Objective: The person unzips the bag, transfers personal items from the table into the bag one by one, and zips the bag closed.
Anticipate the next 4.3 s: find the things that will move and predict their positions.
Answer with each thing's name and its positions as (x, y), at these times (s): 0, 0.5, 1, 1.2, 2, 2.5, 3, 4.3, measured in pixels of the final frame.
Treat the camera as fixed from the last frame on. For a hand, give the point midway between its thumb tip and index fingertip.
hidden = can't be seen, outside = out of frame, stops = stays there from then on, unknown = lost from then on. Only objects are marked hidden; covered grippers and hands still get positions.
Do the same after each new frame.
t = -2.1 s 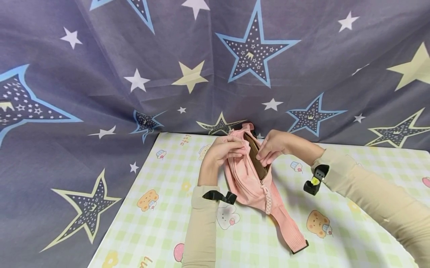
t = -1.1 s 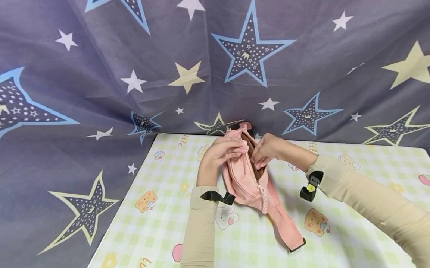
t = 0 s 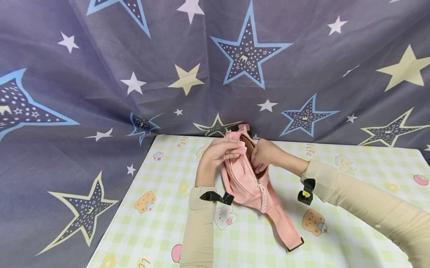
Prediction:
pink waist bag: (245, 174) (247, 175) (246, 173) (246, 173) (246, 173) (246, 175) (247, 171) (259, 156)
left hand: (235, 144) (241, 146) (227, 134) (224, 132) (230, 136) (230, 136) (219, 136) (219, 146)
right hand: (247, 165) (249, 159) (265, 163) (263, 175) (258, 191) (260, 190) (272, 181) (285, 151)

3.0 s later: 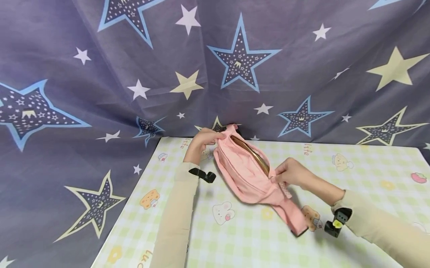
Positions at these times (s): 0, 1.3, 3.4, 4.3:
pink waist bag: (245, 170) (256, 155) stops
left hand: (218, 137) (218, 146) (216, 140) (216, 142)
right hand: (267, 178) (281, 151) (288, 146) (285, 147)

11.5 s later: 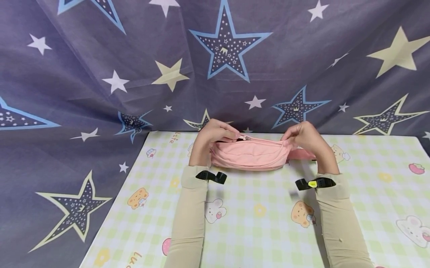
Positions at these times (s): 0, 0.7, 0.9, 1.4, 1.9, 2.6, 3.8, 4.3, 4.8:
left hand: (233, 135) (221, 134) (219, 134) (212, 134) (204, 134) (199, 135) (203, 135) (205, 139) (205, 139)

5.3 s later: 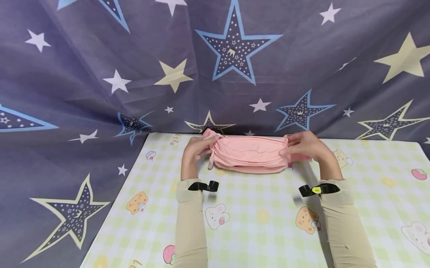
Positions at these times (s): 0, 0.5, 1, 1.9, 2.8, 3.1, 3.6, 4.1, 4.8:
pink waist bag: (251, 153) (251, 152) (255, 148) (249, 146) stops
right hand: (278, 146) (277, 145) (285, 140) (277, 136) (274, 135) (272, 138) (272, 139) (271, 134) (271, 135)

